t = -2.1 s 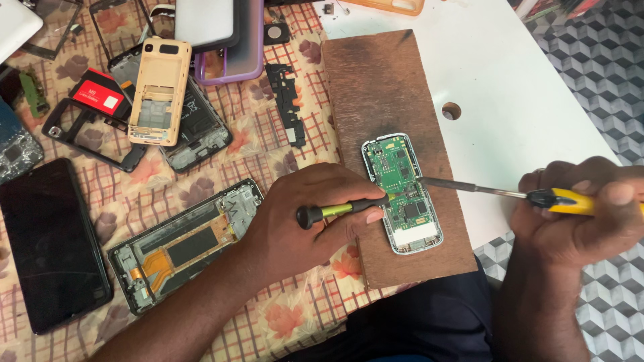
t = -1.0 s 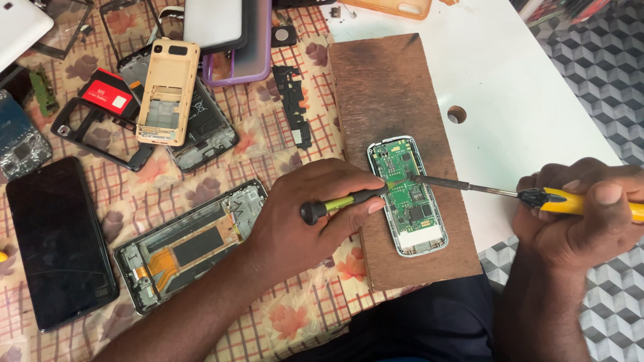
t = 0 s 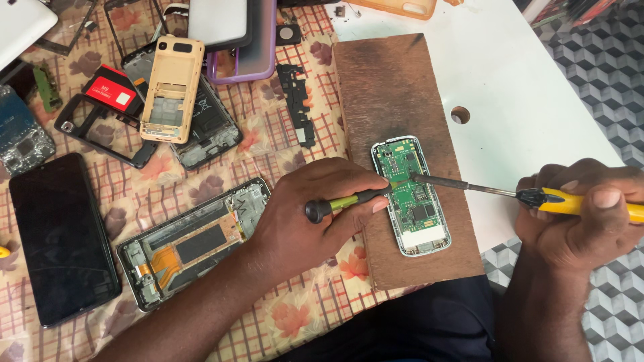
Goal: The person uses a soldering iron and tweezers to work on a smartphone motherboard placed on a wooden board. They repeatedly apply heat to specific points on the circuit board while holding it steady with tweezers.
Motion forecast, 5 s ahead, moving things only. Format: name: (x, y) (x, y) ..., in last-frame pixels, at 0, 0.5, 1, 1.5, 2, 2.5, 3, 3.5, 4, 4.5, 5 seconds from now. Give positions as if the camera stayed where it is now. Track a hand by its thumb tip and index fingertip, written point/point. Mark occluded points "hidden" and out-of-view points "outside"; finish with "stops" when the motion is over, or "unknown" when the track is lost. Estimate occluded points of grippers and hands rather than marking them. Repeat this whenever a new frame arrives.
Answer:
yellow soldering iron: (550, 200) (548, 199) (549, 201) (546, 205) (544, 206) (546, 206) (539, 203) (543, 204) (545, 206) (536, 207) (535, 206)
green and black precision screwdriver: (354, 199) (354, 199) (344, 197) (345, 198) (347, 199) (348, 200) (345, 199) (341, 196) stops
left hand: (385, 211)/(383, 183) (382, 210)/(382, 183) (375, 205)/(372, 190) (377, 206)/(372, 191) (381, 209)/(375, 190) (381, 209)/(376, 193) (377, 209)/(373, 195) (371, 204)/(367, 192) (366, 203)/(360, 194) stops
right hand: (603, 189)/(567, 198) (603, 185)/(570, 197) (600, 186)/(568, 200) (597, 190)/(566, 200) (596, 192)/(559, 202) (598, 190)/(564, 203) (589, 189)/(557, 202) (593, 184)/(559, 204) (601, 194)/(567, 198) (588, 195)/(555, 199) (588, 193)/(558, 197)

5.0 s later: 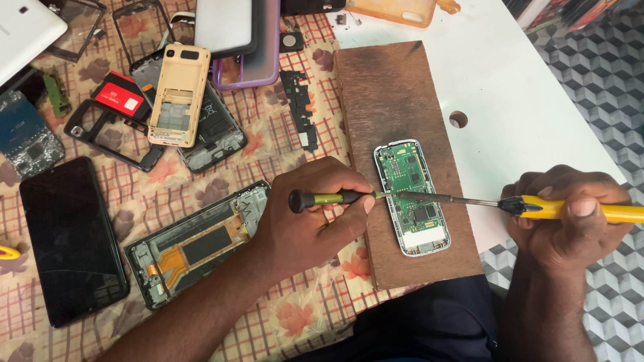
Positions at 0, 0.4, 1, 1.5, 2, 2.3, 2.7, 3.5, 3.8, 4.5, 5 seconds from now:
green and black precision screwdriver: (339, 198) (341, 198) (342, 197) (349, 200) (350, 200) (352, 202) (352, 199) (347, 199) (347, 198) (349, 205) (344, 200)
left hand: (369, 204)/(363, 195) (371, 205)/(364, 194) (373, 206)/(367, 195) (378, 211)/(372, 197) (379, 210)/(379, 200) (382, 211)/(379, 199) (381, 209)/(378, 198) (379, 208)/(372, 199) (378, 208)/(374, 199) (379, 211)/(377, 202) (372, 210)/(370, 199)
right hand: (583, 195)/(554, 198) (584, 199)/(549, 204) (584, 198)/(551, 198) (571, 204)/(542, 207) (574, 203)/(544, 207) (574, 204)/(544, 204) (568, 205)/(541, 205) (567, 206)/(545, 207) (566, 204)/(539, 207) (560, 205)/(536, 204) (567, 210)/(547, 201)

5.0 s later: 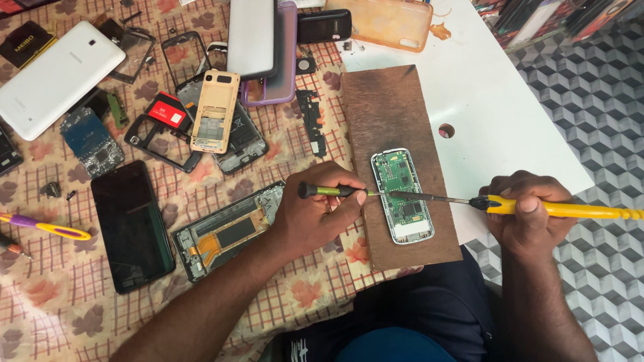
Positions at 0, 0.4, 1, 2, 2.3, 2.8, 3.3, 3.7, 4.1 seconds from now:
yellow soldering iron: (497, 204) (497, 204) (496, 205) (498, 207) (502, 212) (508, 206) (520, 201) (507, 197) (507, 197)
left hand: (360, 199)/(359, 191) (362, 198)/(360, 192) (362, 199)/(360, 191) (364, 192)/(362, 179) (362, 197)/(359, 181) (364, 193)/(361, 179) (362, 190)/(360, 174) stops
right hand: (528, 201)/(514, 194) (528, 198)/(511, 198) (528, 197)/(510, 198) (531, 203)/(509, 201) (536, 207)/(512, 207) (546, 199)/(531, 197) (559, 199)/(532, 191) (544, 199)/(520, 191) (545, 199)/(524, 190)

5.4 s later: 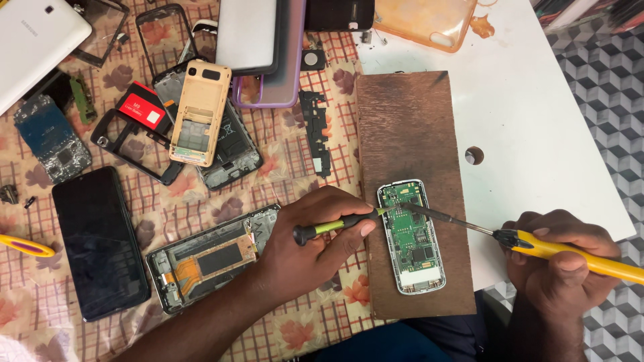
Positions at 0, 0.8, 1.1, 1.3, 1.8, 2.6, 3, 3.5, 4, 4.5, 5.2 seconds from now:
yellow soldering iron: (526, 243) (527, 244) (532, 246) (525, 247) (526, 247) (527, 249) (527, 247) (527, 246) (530, 242) (530, 245) (550, 258)
right hand: (574, 258)/(546, 233) (573, 262)/(547, 237) (577, 270)/(550, 239) (569, 269)/(542, 242) (567, 267)/(545, 240) (571, 269)/(544, 237) (567, 264)/(545, 238) (569, 259)/(544, 234) (571, 260)/(545, 233) (574, 267)/(550, 239) (597, 279)/(564, 261)

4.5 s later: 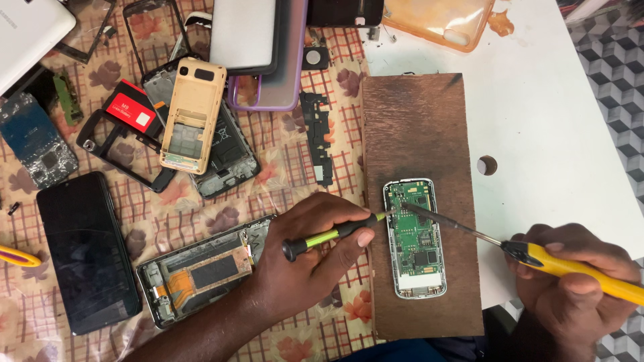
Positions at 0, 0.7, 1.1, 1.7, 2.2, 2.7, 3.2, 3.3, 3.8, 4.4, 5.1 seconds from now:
yellow soldering iron: (536, 256) (557, 269) (574, 285) (567, 284) (574, 287) (566, 268) (562, 267) (560, 268) (553, 267) (550, 261) (551, 261)
green and black precision screwdriver: (336, 232) (339, 242) (353, 259) (356, 260) (357, 260) (355, 261) (352, 251) (351, 251) (350, 251) (347, 244) (351, 245)
left hand: (368, 237)/(362, 218) (372, 252)/(371, 225) (383, 272)/(389, 244) (383, 273)/(388, 245) (384, 273)/(390, 245) (383, 273)/(388, 245) (378, 263)/(387, 228) (376, 264)/(386, 227) (376, 262)/(385, 227) (372, 250)/(377, 219) (371, 250)/(382, 217)
right hand: (582, 282)/(558, 250) (605, 294)/(570, 271) (611, 283)/(580, 280) (603, 275)/(578, 284) (578, 271)/(584, 277) (606, 279)/(576, 271) (607, 275)/(576, 271) (608, 275)/(575, 269) (595, 269)/(572, 263) (599, 278)/(569, 264) (595, 276)/(567, 262)

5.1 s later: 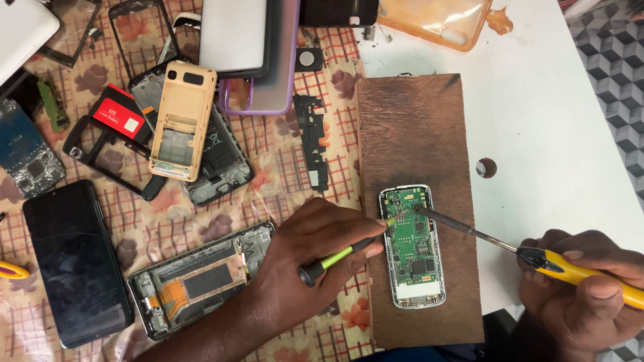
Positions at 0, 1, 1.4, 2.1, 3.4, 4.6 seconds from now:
yellow soldering iron: (553, 263) (564, 268) (556, 264) (568, 268) (581, 294) (573, 284)
green and black precision screwdriver: (349, 250) (352, 253) (353, 253) (351, 256) (355, 269) (352, 261)
left hand: (370, 255)/(381, 223) (370, 260)/(384, 226) (375, 263)/(388, 229) (370, 264)/(387, 230) (383, 277)/(387, 258) (383, 270)/(388, 246)
right hand: (599, 280)/(569, 264) (616, 281)/(576, 271) (609, 274)/(571, 265) (626, 280)/(581, 268) (539, 269)/(596, 271) (591, 287)/(587, 275)

